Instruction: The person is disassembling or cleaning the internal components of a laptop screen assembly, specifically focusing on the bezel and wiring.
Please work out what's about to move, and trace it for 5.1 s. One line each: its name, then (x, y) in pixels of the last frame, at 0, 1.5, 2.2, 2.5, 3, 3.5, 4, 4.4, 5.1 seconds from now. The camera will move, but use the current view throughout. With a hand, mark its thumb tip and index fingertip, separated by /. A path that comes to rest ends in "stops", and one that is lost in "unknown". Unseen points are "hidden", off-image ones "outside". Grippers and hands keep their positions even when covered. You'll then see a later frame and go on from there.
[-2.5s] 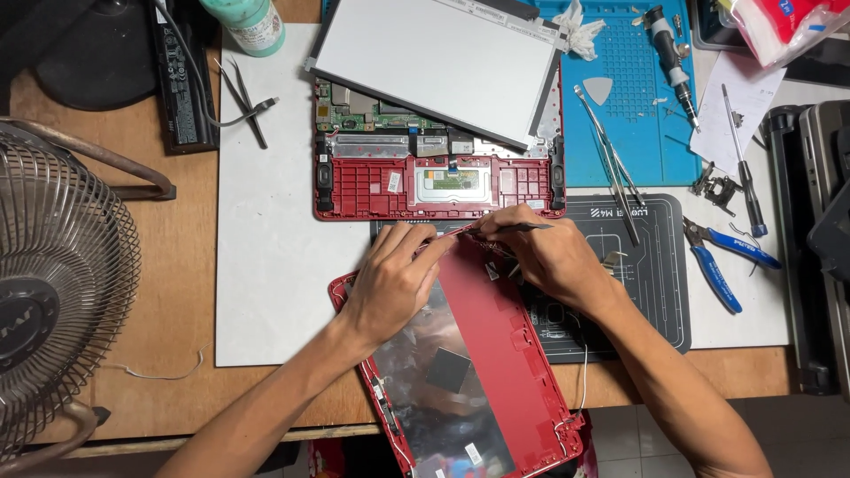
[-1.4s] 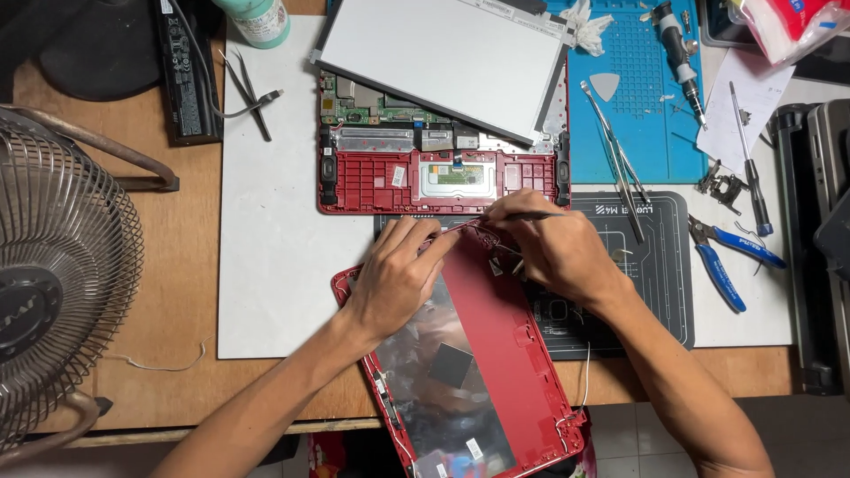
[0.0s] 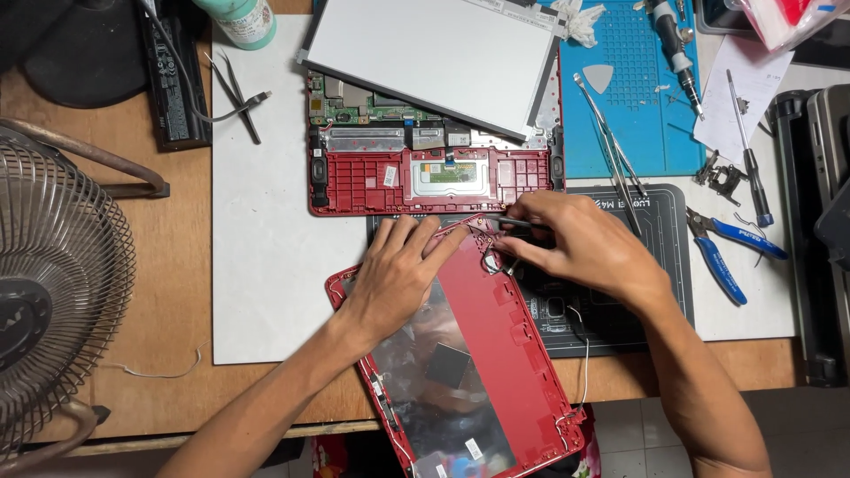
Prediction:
black flat pry tool: (511, 223) (514, 247) (514, 228) (514, 217) (515, 213) (517, 217) (519, 244) stops
black and white laptop cable bundle: (497, 262) (501, 262) (490, 229) (486, 217) (488, 214) (491, 217) (500, 255) stops
left hand: (432, 244)/(460, 233) (435, 243)/(460, 236) (435, 248)/(461, 231) (436, 251)/(460, 235) (434, 253)/(459, 233) (441, 254)/(459, 235) (444, 256)/(461, 235) (444, 259)/(464, 232) (439, 254)/(466, 237)
right hand: (509, 243)/(514, 226) (518, 257)/(525, 259) (500, 219)/(485, 223) (501, 208)/(482, 202) (501, 204)/(483, 195) (503, 207)/(490, 204) (509, 250)/(499, 242) (503, 255)/(491, 247) (505, 247)/(496, 241)

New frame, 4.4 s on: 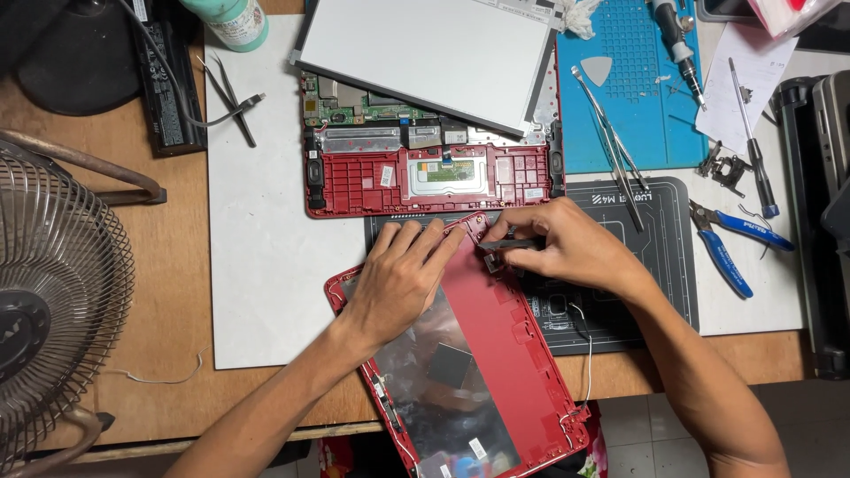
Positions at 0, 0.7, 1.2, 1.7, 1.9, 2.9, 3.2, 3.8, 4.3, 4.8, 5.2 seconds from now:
black flat pry tool: (513, 243) (515, 237) (515, 234) (502, 236) (502, 234) (498, 238) (505, 241) (555, 218) (570, 164) stops
left hand: (443, 258)/(462, 230) (437, 253)/(464, 236) (441, 254)/(461, 244) (443, 259)/(454, 239) (442, 261)/(458, 234) (444, 260)/(452, 249) (448, 264)/(455, 259) (447, 267)/(466, 250) stops
right hand: (501, 252)/(489, 245) (504, 244)/(494, 238) (491, 244)/(490, 244) (485, 247)/(490, 246) (493, 243)/(495, 242) (494, 250)/(494, 246) (513, 248)/(502, 241) (538, 232)/(539, 226) (560, 168)/(559, 138) (555, 172)/(558, 140) (561, 169)/(569, 128)

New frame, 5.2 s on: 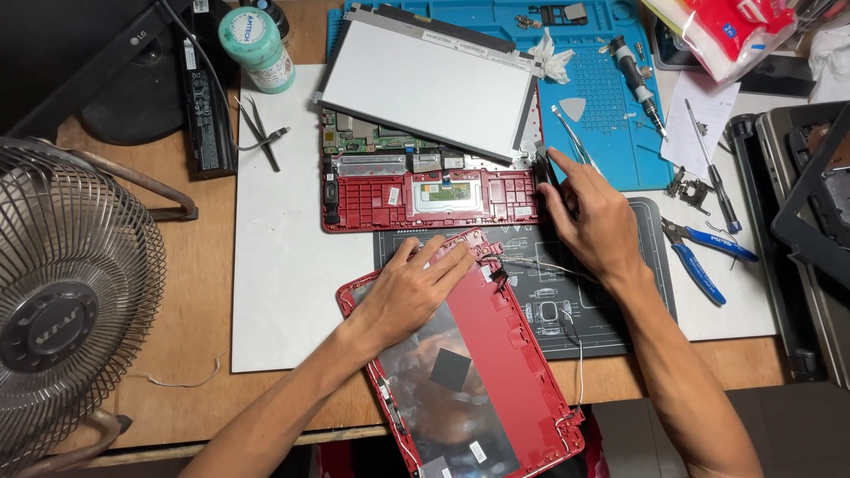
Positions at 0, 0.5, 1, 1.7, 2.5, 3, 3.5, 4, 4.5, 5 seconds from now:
black flat pry tool: (554, 183) (561, 179) (566, 176) (568, 180) (579, 159) (573, 216) (529, 228) (514, 224) (510, 223) (516, 226)
right hand: (545, 187)/(550, 153) (555, 192)/(556, 162) (558, 191)/(558, 167) (556, 195)/(555, 173) (567, 173)/(585, 140) (548, 207)/(556, 207) (515, 231)/(531, 229) (513, 227)/(519, 217) (509, 226)/(514, 217) (514, 228)/(522, 221)

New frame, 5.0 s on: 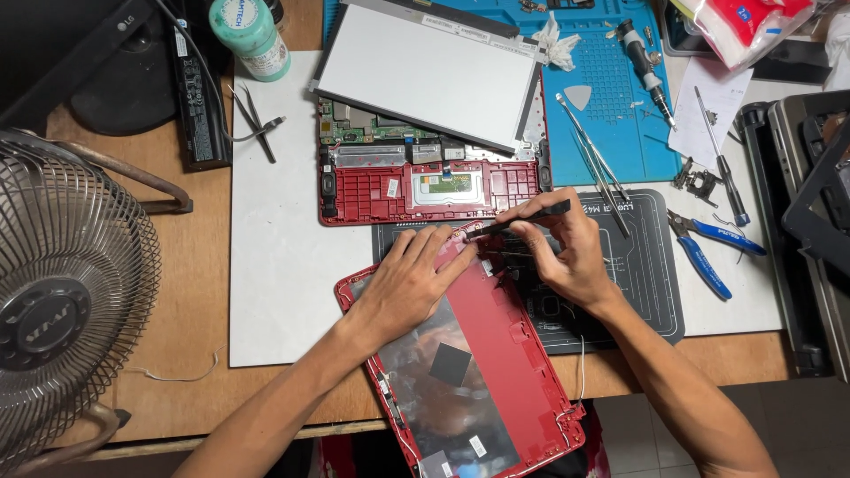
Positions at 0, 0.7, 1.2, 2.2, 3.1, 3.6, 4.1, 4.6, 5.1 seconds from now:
black flat pry tool: (518, 220) (514, 216) (513, 217) (582, 192) stops
black and white laptop cable bundle: (501, 263) (501, 263) (501, 263) (500, 264) (495, 236) (494, 241) (497, 242) (499, 263) (493, 265)
right hand: (515, 223)/(523, 215) (513, 216)/(519, 208) (511, 218)/(517, 209) (507, 252)/(521, 247) (511, 221)/(507, 214) (500, 234)/(498, 232) (510, 232)/(509, 226) (518, 267)/(523, 274) (496, 283)/(503, 264)

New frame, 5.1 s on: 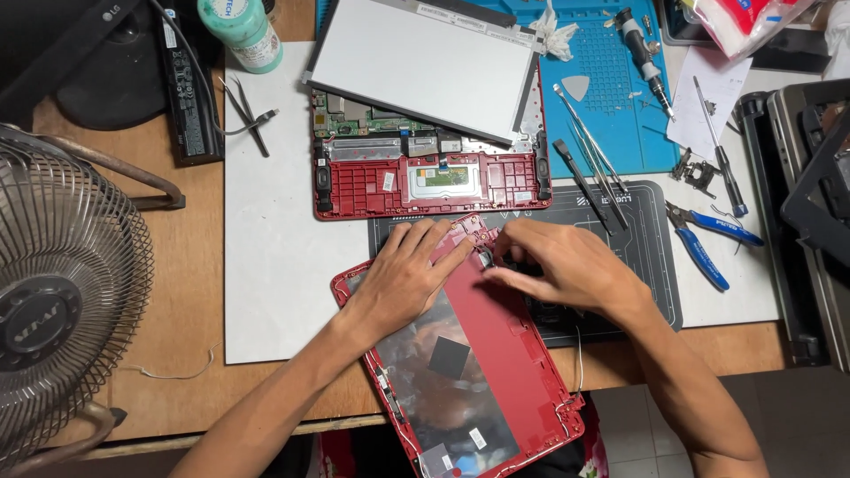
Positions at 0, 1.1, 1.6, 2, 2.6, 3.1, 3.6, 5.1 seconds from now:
left hand: (449, 267)/(465, 243) (449, 261)/(468, 246) (451, 264)/(469, 252) (450, 263)/(473, 249) (450, 263)/(480, 248) stops
right hand: (494, 276)/(501, 257) (496, 251)/(500, 236) (490, 246)/(494, 244) (490, 244)/(493, 242) (516, 300)/(510, 294) (508, 270)/(497, 265) (519, 246)/(513, 237) (514, 252)/(501, 238)

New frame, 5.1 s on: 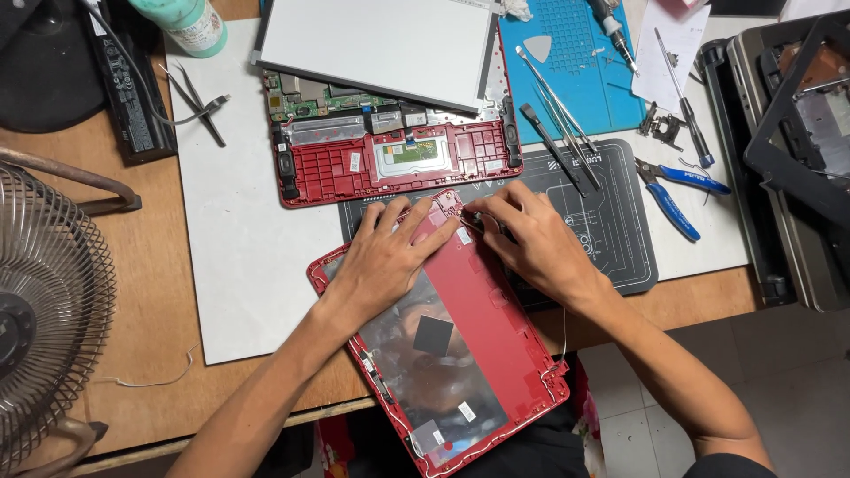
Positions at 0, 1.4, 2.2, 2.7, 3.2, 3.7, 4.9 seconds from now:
black and white laptop cable bundle: (475, 223) (478, 219) (477, 223) (479, 225) (481, 236) (482, 233) (491, 235)
left hand: (423, 239)/(455, 219) (435, 238)/(462, 213) (429, 240)/(461, 215) (426, 238)/(460, 221) (429, 237)/(463, 223) (429, 237)/(463, 222) (431, 236)/(469, 231)
right hand: (487, 222)/(473, 208) (487, 238)/(471, 211) (494, 232)/(486, 223) (492, 249)/(483, 222) (503, 268)/(497, 256) (505, 253)/(495, 250) (514, 250)/(509, 246)

